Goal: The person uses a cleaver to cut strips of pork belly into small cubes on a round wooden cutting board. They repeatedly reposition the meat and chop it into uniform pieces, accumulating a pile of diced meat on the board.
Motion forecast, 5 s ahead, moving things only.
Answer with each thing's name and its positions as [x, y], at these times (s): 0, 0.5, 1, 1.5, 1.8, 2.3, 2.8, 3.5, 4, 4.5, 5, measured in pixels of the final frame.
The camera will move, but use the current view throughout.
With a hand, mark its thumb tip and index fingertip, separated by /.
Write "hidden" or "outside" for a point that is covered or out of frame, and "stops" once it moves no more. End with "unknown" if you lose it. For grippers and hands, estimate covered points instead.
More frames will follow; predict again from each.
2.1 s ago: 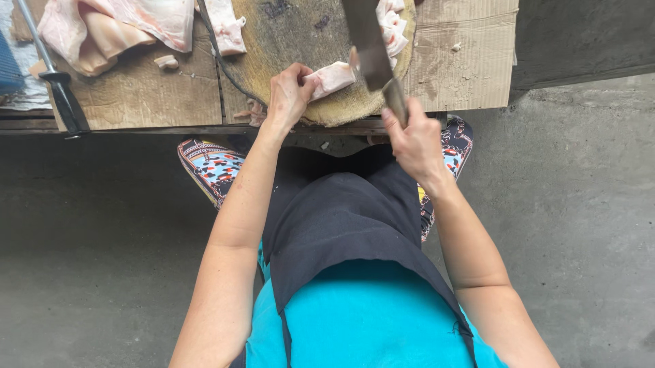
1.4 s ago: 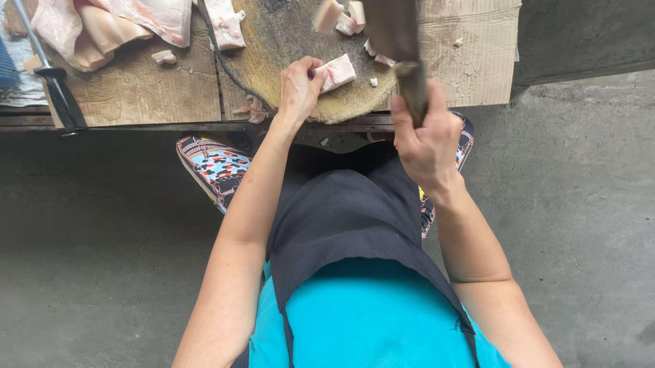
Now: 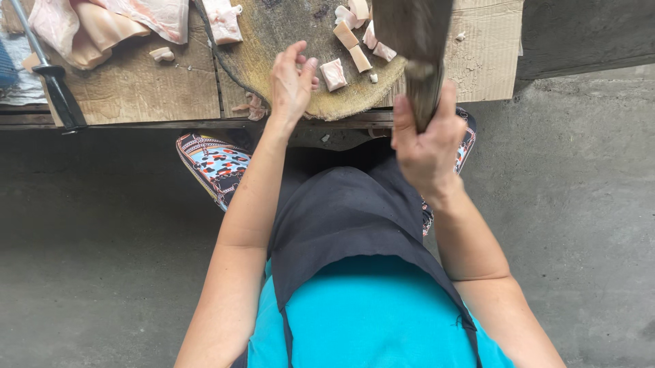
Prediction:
cleaver: [418, 43] [346, 46] [402, 37] [363, 61] [375, 59] [372, 58] [350, 55] [357, 51] [345, 52] [335, 61] [345, 58]
pork belly strip: [223, 20] [223, 20] [223, 20] [219, 4] [262, 4] [322, 83] [318, 85] [317, 80] [314, 70] [319, 79] [325, 75]
left hand: [312, 63]/[303, 46] [333, 84]/[326, 67] [356, 51]/outside [231, 19]/[219, 16] outside [304, 81]/[293, 75] [302, 83]/[292, 76] [304, 80]/[296, 73] [304, 71]/[298, 67] [311, 71]/[306, 66] [314, 75]/[308, 68]
right hand: [399, 102]/[416, 100] [365, 104]/[373, 106] [397, 96]/[402, 100] [382, 126]/[396, 127] [384, 123]/[399, 127] [385, 114]/[394, 115] [366, 117]/[382, 113] [376, 108]/[386, 111] [365, 114]/[379, 114] [350, 118]/[367, 111] [353, 113]/[369, 106]

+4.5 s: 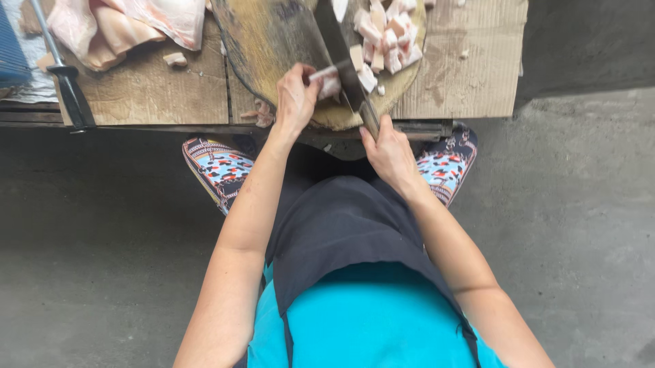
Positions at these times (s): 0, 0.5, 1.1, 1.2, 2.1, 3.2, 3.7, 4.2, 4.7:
cleaver: [344, 63] [354, 60] [350, 58] [317, 56] [424, 31] outside [414, 35] [396, 27] [403, 26]
pile of diced pork: [388, 39] [388, 39] [388, 39] [388, 39] [387, 27] outside stops
small pork chunk: hidden hidden hidden [325, 2] [325, 2] [325, 2] [308, 18] hidden hidden
left hand: [319, 73]/[313, 68] [321, 77]/[315, 71] [295, 67]/[288, 53] [301, 68]/[293, 51] [397, 86]/[372, 35] outside [312, 15]/[303, 5] [161, 22]/[157, 1] outside
right hand: [357, 119]/[374, 112] [361, 114]/[376, 108] [356, 116]/[371, 108] [343, 125]/[360, 120] [418, 93]/[432, 92] outside [407, 109]/[418, 114] [397, 104]/[414, 99] [400, 99]/[416, 97]

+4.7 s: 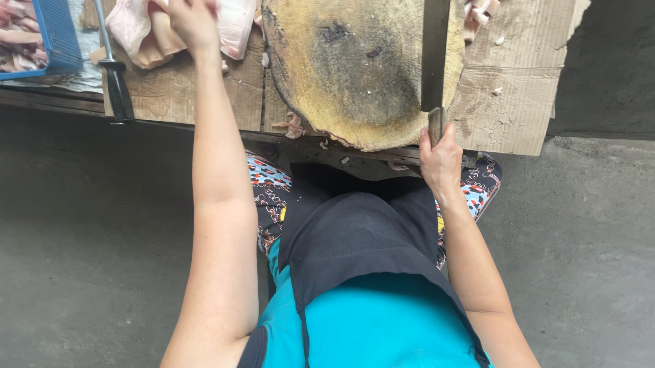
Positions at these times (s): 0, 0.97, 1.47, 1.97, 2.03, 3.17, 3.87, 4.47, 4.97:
cleaver: [435, 63] [445, 61] [410, 83] [477, 114] [486, 119] [438, 89] [403, 43] [483, 18] [356, 35]
large pork belly slab: [179, 26] hidden hidden hidden [391, 41] [424, 58] stops
right hand: [425, 129]/[440, 129] [429, 129]/[443, 136] [418, 149]/[421, 149] [480, 147]/[471, 152] [485, 146]/[482, 150] [434, 150]/[443, 148] [399, 94]/[405, 90] [436, 66]/[438, 59] [367, 90]/[381, 88]

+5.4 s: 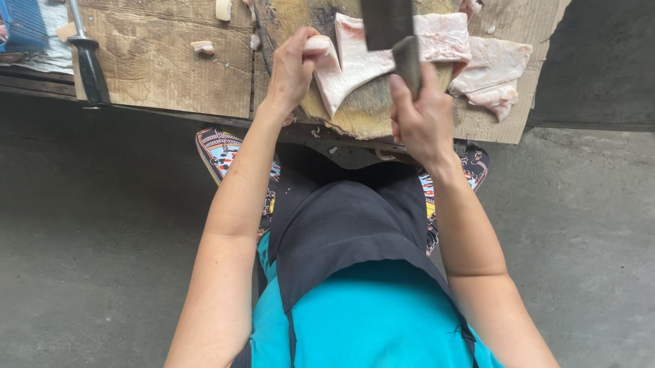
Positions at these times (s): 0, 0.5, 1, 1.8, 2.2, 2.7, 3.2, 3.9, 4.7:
cleaver: [393, 29] [360, 61] [479, 35] [382, 45] [304, 72] [438, 57] [447, 67] [408, 61] [436, 65]
large pork belly slab: [425, 46] [450, 52] [450, 52] [450, 52] [450, 52] [450, 52] [467, 52] [389, 56] [421, 54]
pointed pork belly strips: hidden [324, 70] [322, 64] [332, 59] [271, 63] [218, 57] [237, 52] stops
left hand: [307, 58]/[316, 36] [298, 51]/[301, 27] [310, 17]/[304, 0] [321, 35]/[307, 19] [282, 54]/[261, 49] [217, 29]/[182, 9] [384, 32]/[372, 12] [284, 52]/[278, 42] [327, 53]/[320, 41]
right hand: [396, 83]/[401, 81] [373, 124]/[379, 125] [433, 95]/[445, 84] [381, 90]/[391, 91] [328, 141]/[340, 141] [427, 116]/[431, 119] [433, 128]/[444, 132] [415, 124]/[430, 119] [433, 125]/[450, 122]

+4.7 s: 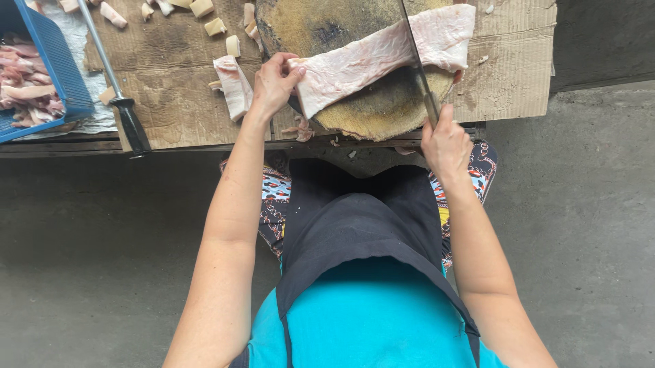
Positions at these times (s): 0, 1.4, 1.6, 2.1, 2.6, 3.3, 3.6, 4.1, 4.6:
cleaver: [417, 56] [293, 24] [340, 40] [412, 60] [487, 24] [385, 45] [359, 44] [352, 31] [329, 9]
large pork belly slab: [381, 56] [373, 38] [373, 38] [370, 45] [354, 54] [407, 38] stops
short pork belly slice: hidden [299, 89] [243, 89] [235, 81] [227, 73] stops
long pork belly strips: hidden hidden hidden hidden hidden [315, 67] [329, 65] [326, 65] [341, 80]
left hand: [304, 66]/[297, 55] [291, 78]/[283, 66] [235, 82]/[228, 71] [312, 69]/[295, 51] [283, 66]/[275, 52] [293, 102]/[289, 96] [338, 105]/[329, 99] [280, 59]/[275, 54] [327, 49]/[310, 32]
right hand: [424, 118]/[442, 112] [307, 60]/[320, 58] [355, 87]/[365, 84] [411, 121]/[418, 126] [438, 77]/[475, 55] [389, 88]/[404, 84] [374, 92]/[388, 88] [361, 78]/[375, 67] [337, 50]/[352, 44]

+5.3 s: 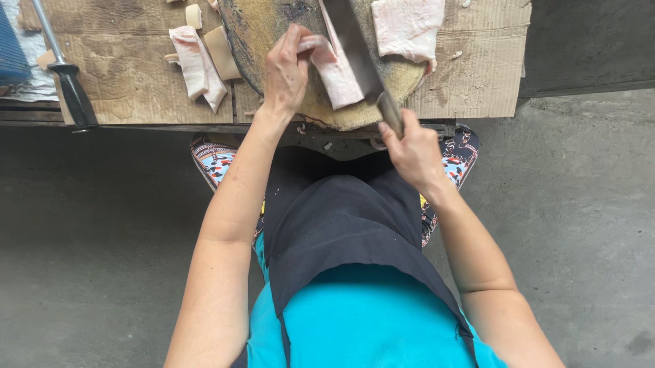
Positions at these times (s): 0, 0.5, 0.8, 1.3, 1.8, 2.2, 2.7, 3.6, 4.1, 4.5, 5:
cleaver: [356, 51] [348, 54] [349, 55] [328, 49] [401, 47] [438, 56] [356, 69] [325, 42] [329, 29] [493, 4] [349, 27]
large pork belly slab: [409, 29] [409, 29] [409, 29] [409, 29] [409, 29] [419, 28] [376, 37] [368, 44] [372, 45] [372, 45] [387, 40]
long pork belly strips: [336, 63] [333, 74] [311, 66] [294, 44] [267, 33] stops
short pork belly slice: hidden hidden hidden hidden hidden hidden hidden [315, 64] [219, 59] [222, 53] [224, 46]
left hand: [312, 43]/[311, 36] [308, 72]/[314, 60] [288, 54]/[285, 25] [284, 45]/[254, 12] [310, 25]/outside [393, 24]/[384, 12] [310, 41]/[305, 22] [305, 49]/[297, 34] [206, 53]/[201, 26] [261, 20]/outside [332, 51]/[330, 29]
right hand: [384, 125]/[396, 119] [369, 130]/[384, 119] [369, 118]/[381, 114] [345, 129]/[360, 122] [394, 116]/[408, 109] [417, 125]/[429, 127] [379, 144]/[389, 134] [347, 111]/[363, 104] [340, 72]/[353, 74] [422, 66]/[428, 58] [360, 81]/[376, 77]

